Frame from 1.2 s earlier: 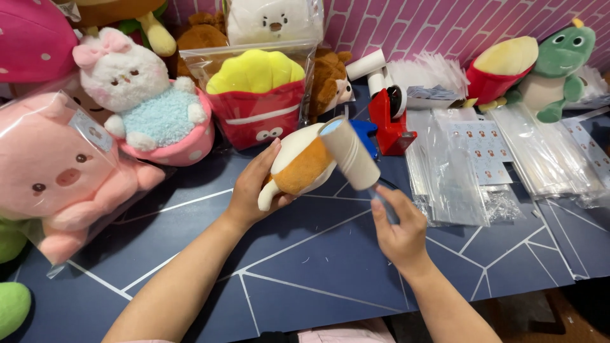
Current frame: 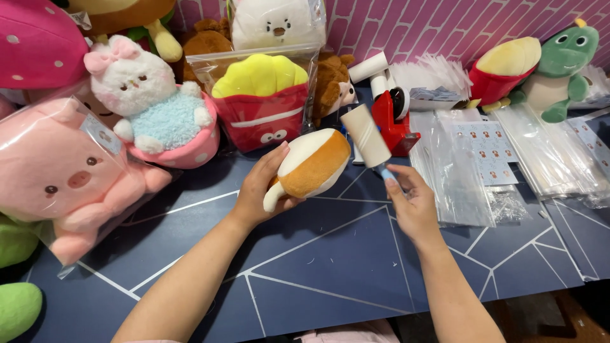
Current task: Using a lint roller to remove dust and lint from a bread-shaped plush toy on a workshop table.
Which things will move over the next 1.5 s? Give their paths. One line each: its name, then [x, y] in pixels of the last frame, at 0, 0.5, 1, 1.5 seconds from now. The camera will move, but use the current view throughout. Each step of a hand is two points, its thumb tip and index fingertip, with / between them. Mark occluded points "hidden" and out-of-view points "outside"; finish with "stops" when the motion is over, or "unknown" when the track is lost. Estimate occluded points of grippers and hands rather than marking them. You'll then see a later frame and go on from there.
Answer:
lint roller with light blue handle: [371, 146] [325, 209] [357, 166] [373, 168]
right hand: [390, 178]/[389, 165] [366, 232]/[358, 216] [378, 205]/[377, 190] [390, 211]/[393, 196]

